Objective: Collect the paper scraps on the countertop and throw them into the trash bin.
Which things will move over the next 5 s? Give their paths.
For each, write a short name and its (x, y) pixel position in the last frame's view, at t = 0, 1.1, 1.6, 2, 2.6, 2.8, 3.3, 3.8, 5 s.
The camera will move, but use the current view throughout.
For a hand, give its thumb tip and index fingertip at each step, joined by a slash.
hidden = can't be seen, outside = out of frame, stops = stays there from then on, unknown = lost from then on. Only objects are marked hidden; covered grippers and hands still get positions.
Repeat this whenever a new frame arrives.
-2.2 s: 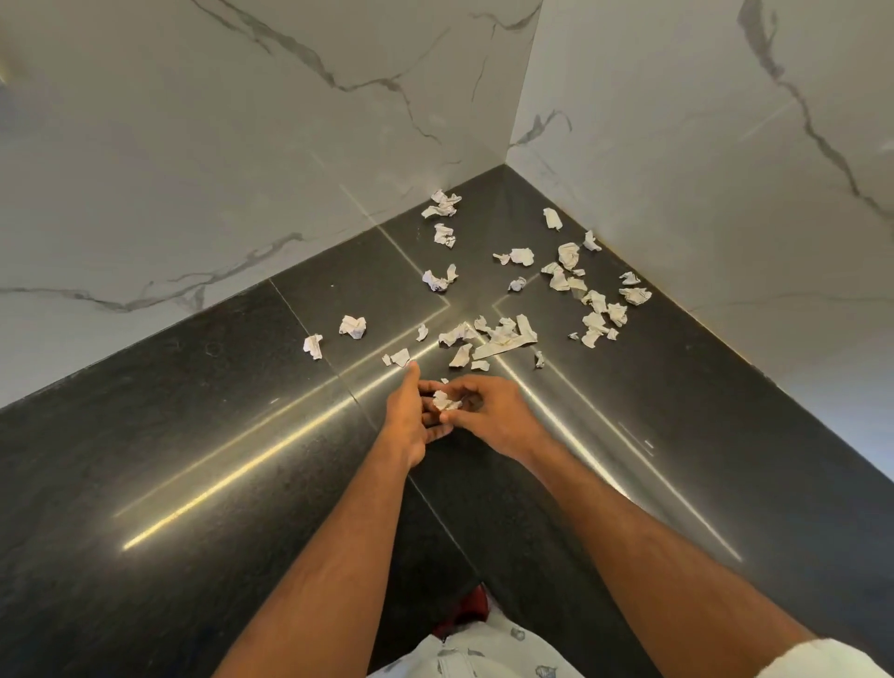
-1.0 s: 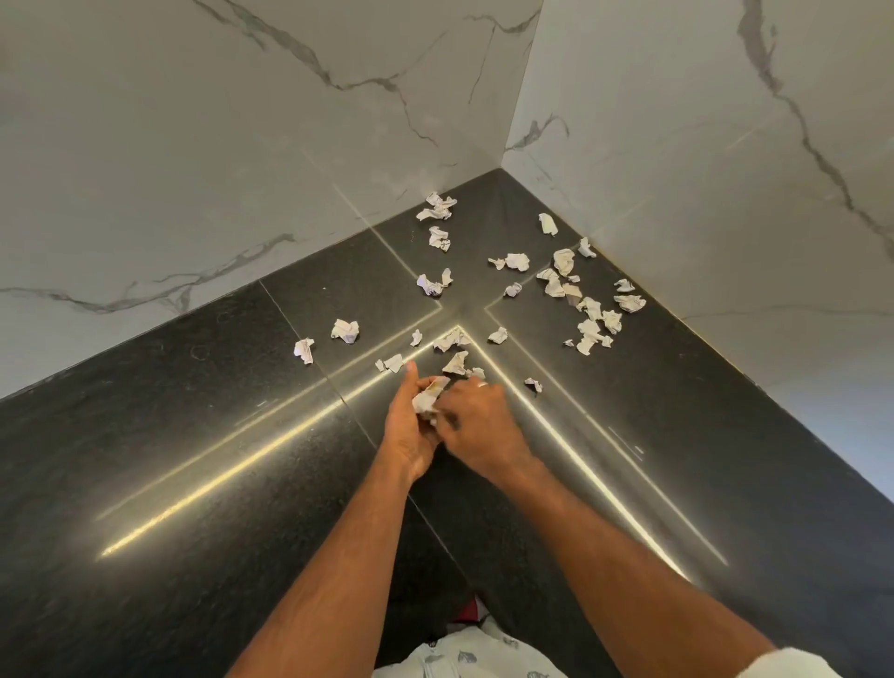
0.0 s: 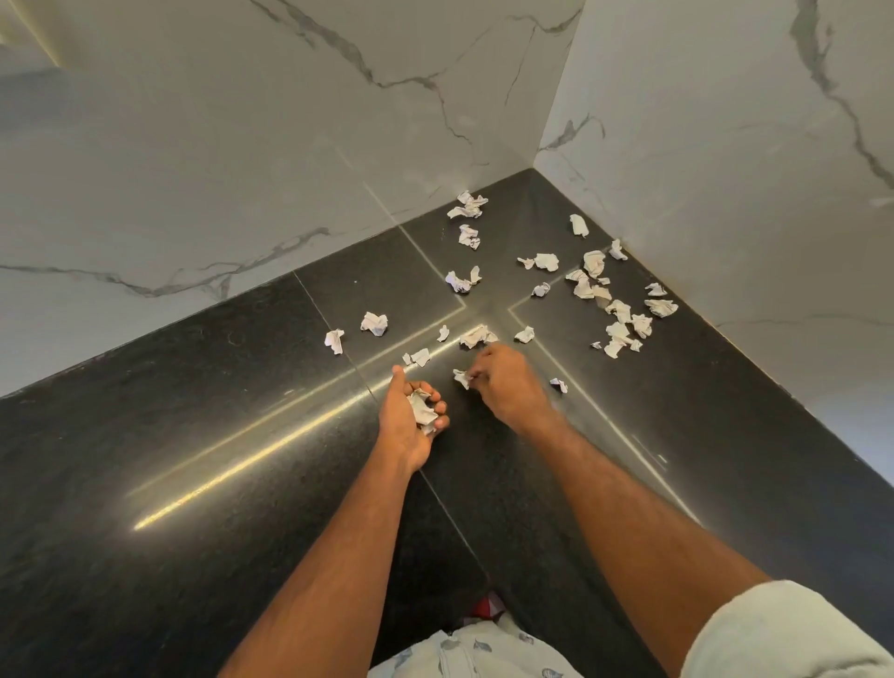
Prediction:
handful of crumpled paper scraps: (422, 410) (405, 415) (415, 417) (421, 394) (379, 385) (344, 379) (310, 388) (342, 385) (383, 399)
crumpled paper ball: (374, 323) (374, 323) (374, 323) (374, 323) (374, 323) (367, 327) (349, 338) (382, 354) hidden
left hand: (402, 367)/(429, 393) (389, 365)/(399, 389) (404, 368)/(425, 391) (416, 350)/(425, 373) (359, 341)/(389, 349) (329, 343)/(344, 352) (294, 356)/(307, 368) (329, 352)/(346, 366) (382, 358)/(382, 379)
right hand: (475, 381)/(471, 384) (499, 406)/(493, 384) (428, 402)/(427, 398) (475, 341)/(469, 323) (373, 372)/(366, 370) (358, 345)/(348, 337) (358, 337)/(346, 333) (384, 351)/(390, 355) (441, 348)/(440, 348)

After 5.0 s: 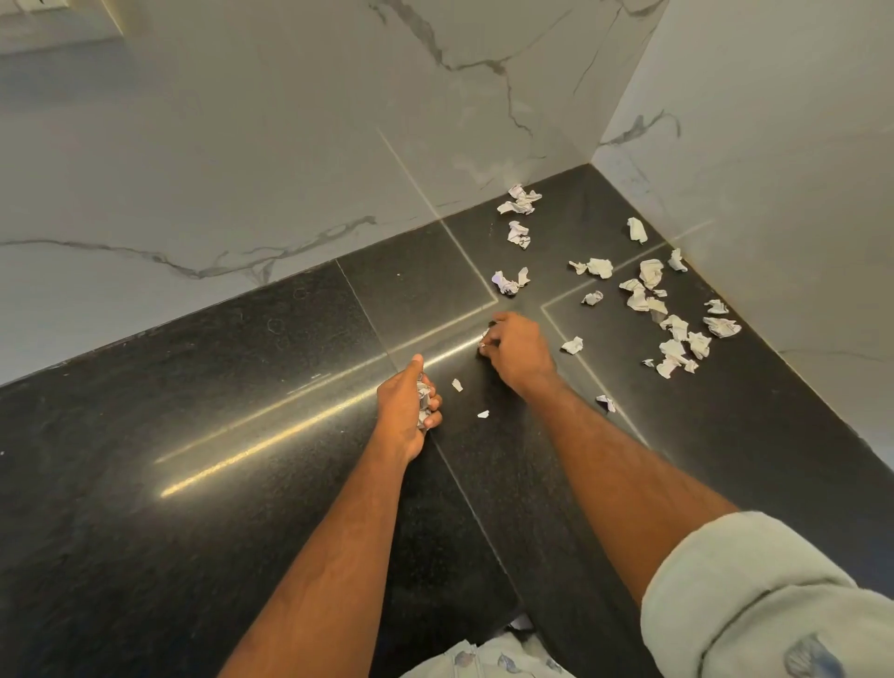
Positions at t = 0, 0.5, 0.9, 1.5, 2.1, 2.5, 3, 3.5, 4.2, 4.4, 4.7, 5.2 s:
handful of crumpled paper scraps: (423, 403) (422, 401) (424, 403) (468, 395) (512, 383) (467, 401) (459, 421) (438, 427) (439, 435) (439, 434) (457, 425) (535, 408)
left hand: (425, 360)/(424, 382) (424, 356)/(427, 378) (420, 362)/(427, 382) (460, 364)/(472, 376) (513, 350)/(526, 359) (472, 363)/(472, 379) (470, 379)/(472, 394) (441, 385)/(444, 405) (442, 393)/(447, 413) (437, 392)/(444, 411) (447, 383)/(459, 402) (538, 374)/(536, 392)
right hand: (485, 352)/(483, 352) (460, 388)/(450, 372) (458, 386)/(462, 386) (472, 396)/(458, 381) (512, 399)/(521, 370) (584, 363)/(565, 353) (596, 410)/(603, 413) (483, 422)/(480, 411) (469, 385)/(465, 391) (473, 399)/(471, 399) (459, 429)/(454, 427) (548, 413)/(538, 412)

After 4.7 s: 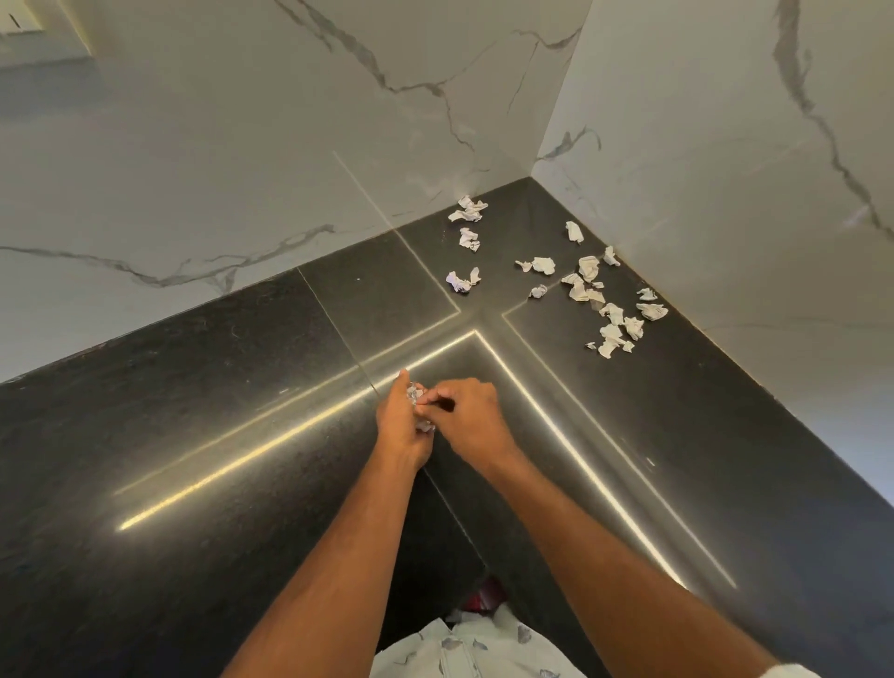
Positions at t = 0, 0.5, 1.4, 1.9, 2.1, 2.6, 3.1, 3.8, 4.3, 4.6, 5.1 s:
handful of crumpled paper scraps: (419, 407) (490, 386) (529, 363) (534, 365) (543, 364) (554, 362) (541, 347) (541, 349) (543, 348) (541, 346) (537, 343)
clump of paper scraps: (610, 340) (610, 340) (597, 341) (574, 339) (544, 351) hidden hidden hidden hidden hidden hidden
pair of crumpled paper scraps: (623, 320) (623, 320) (623, 320) (623, 320) (623, 320) (623, 320) (623, 320) (625, 319) (624, 313) (602, 318) hidden
left hand: (409, 371)/(421, 389) (492, 357)/(490, 372) (536, 335)/(535, 344) (536, 333)/(543, 345) (536, 333)/(550, 346) (554, 334)/(558, 346) (548, 315)/(547, 326) (553, 317)/(549, 332) (554, 316)/(551, 330) (552, 315)/(550, 328) (539, 318)/(549, 327)
right hand: (420, 408)/(416, 406) (501, 388)/(491, 388) (595, 345)/(592, 334) (572, 337)/(574, 331) (554, 351)/(555, 341) (550, 362)/(564, 352) (657, 325)/(646, 297) (627, 332)/(638, 334) (623, 319)/(634, 300) (618, 321)/(610, 316) (532, 335)/(529, 323)

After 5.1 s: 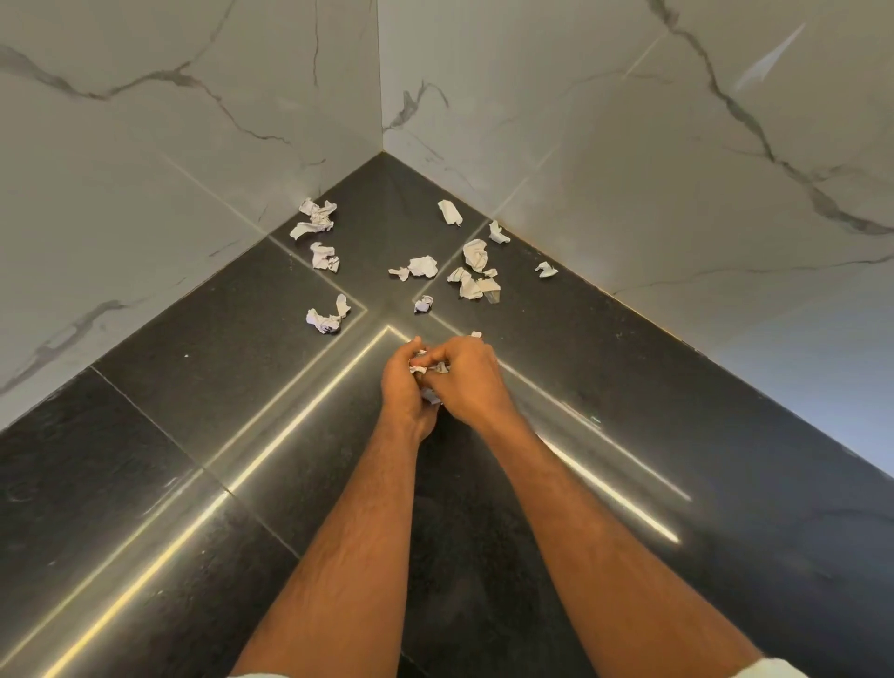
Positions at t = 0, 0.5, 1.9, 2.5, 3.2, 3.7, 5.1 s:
handful of crumpled paper scraps: (429, 380) (438, 384) (441, 378) (441, 370) (441, 386) (440, 373) (415, 343)
crumpled paper wad: (475, 254) (475, 254) (477, 241) (448, 355) hidden hidden hidden
left hand: (425, 345)/(437, 357) (435, 347)/(444, 357) (442, 345)/(443, 360) (439, 345)/(452, 349) (437, 340)/(448, 358) (440, 345)/(442, 352) (426, 321)/(420, 331)
right hand: (420, 374)/(413, 360) (428, 388)/(445, 354) (464, 247)/(477, 227) (434, 360)/(442, 347) (435, 364)/(445, 372) (454, 396)/(440, 380) (497, 299)/(485, 276)

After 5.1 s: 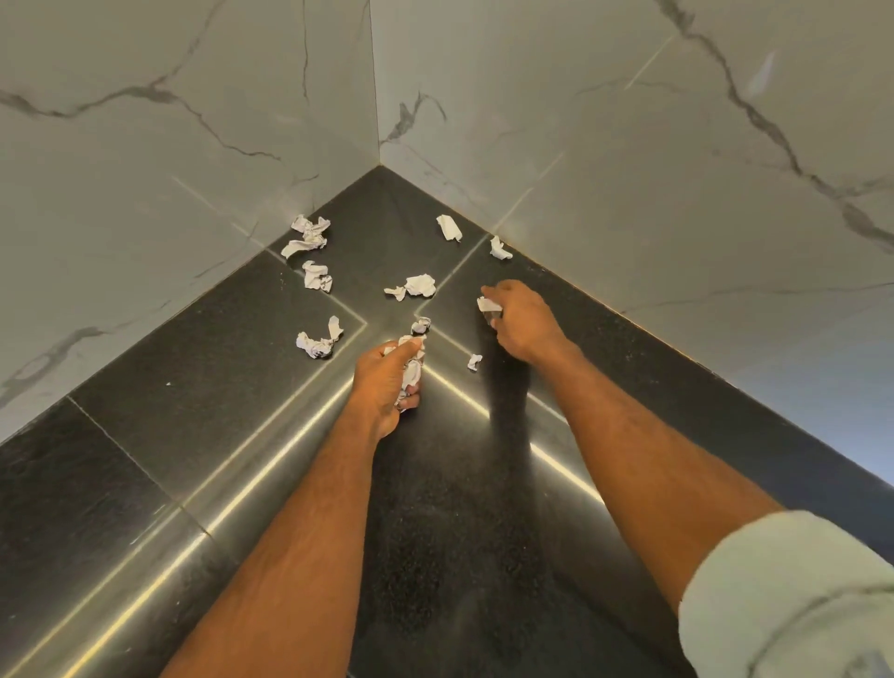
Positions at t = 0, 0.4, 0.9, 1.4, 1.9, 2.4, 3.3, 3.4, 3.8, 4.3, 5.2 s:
handful of crumpled paper scraps: (411, 369) (416, 361) (413, 366) (412, 493) outside outside outside outside outside outside hidden
folded cream paper scrap: (489, 305) (487, 266) hidden hidden hidden hidden hidden hidden hidden hidden hidden
small crumpled paper scrap: (500, 249) (495, 241) (479, 334) hidden hidden hidden hidden hidden hidden hidden hidden
tiny paper scrap: (475, 362) (475, 362) (475, 362) (464, 489) outside hidden hidden hidden hidden hidden hidden
left hand: (423, 344)/(416, 355) (425, 344)/(418, 356) (427, 342)/(419, 353) (430, 433)/(420, 440) (401, 676)/outside outside outside outside outside outside outside
right hand: (499, 319)/(486, 295) (491, 268)/(493, 264) (498, 338)/(482, 330) (480, 436)/(474, 440) outside outside outside outside outside outside outside

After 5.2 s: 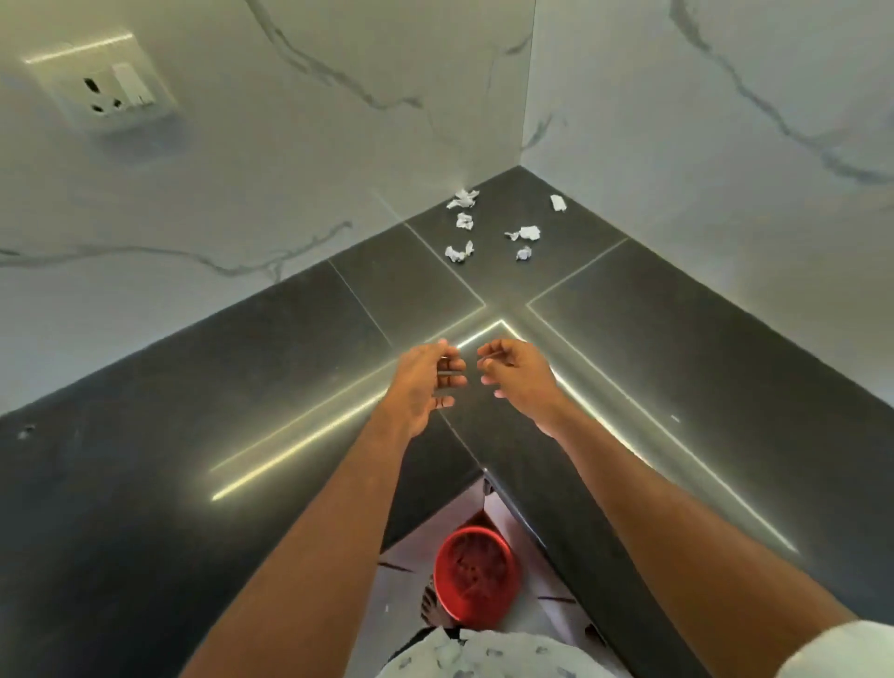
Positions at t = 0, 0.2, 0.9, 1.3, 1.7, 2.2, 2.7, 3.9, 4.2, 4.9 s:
folded rectangular paper scrap: (557, 203) (557, 203) (557, 203) (554, 194) (545, 209) (542, 209) (529, 216) (416, 247) (422, 248) (432, 260)
rounded white paper scrap: (529, 232) (529, 232) (529, 232) (529, 232) (529, 232) (529, 232) (533, 224) (416, 252) (422, 252) (432, 261)
large ragged paper scrap: (464, 199) (464, 199) (464, 199) (464, 199) (464, 199) (464, 199) (464, 199) (464, 199) (462, 196) (467, 286)
crumpled white paper scrap: (465, 221) (465, 221) (465, 221) (465, 221) (465, 221) (465, 221) (465, 221) (465, 221) (465, 221) (477, 302)
curled inked paper scrap: (458, 253) (458, 253) (458, 253) (458, 253) (458, 253) (458, 253) (458, 253) (458, 253) (458, 253) (463, 308)
left hand: (444, 345)/(459, 355) (445, 299)/(459, 311) (482, 239)/(495, 249) (465, 237)/(488, 247) (466, 236)/(489, 247) (465, 235)/(489, 247) (466, 236)/(489, 247) (410, 223)/(421, 235) (416, 225)/(427, 237) (427, 240)/(436, 252)
right hand: (486, 366)/(479, 360) (484, 317)/(478, 312) (546, 241)/(541, 233) (555, 213)/(554, 189) (555, 215)/(555, 216) (539, 209)/(541, 207) (527, 225)/(533, 206) (440, 216)/(438, 203) (472, 202)/(464, 185) (490, 277)/(468, 263)

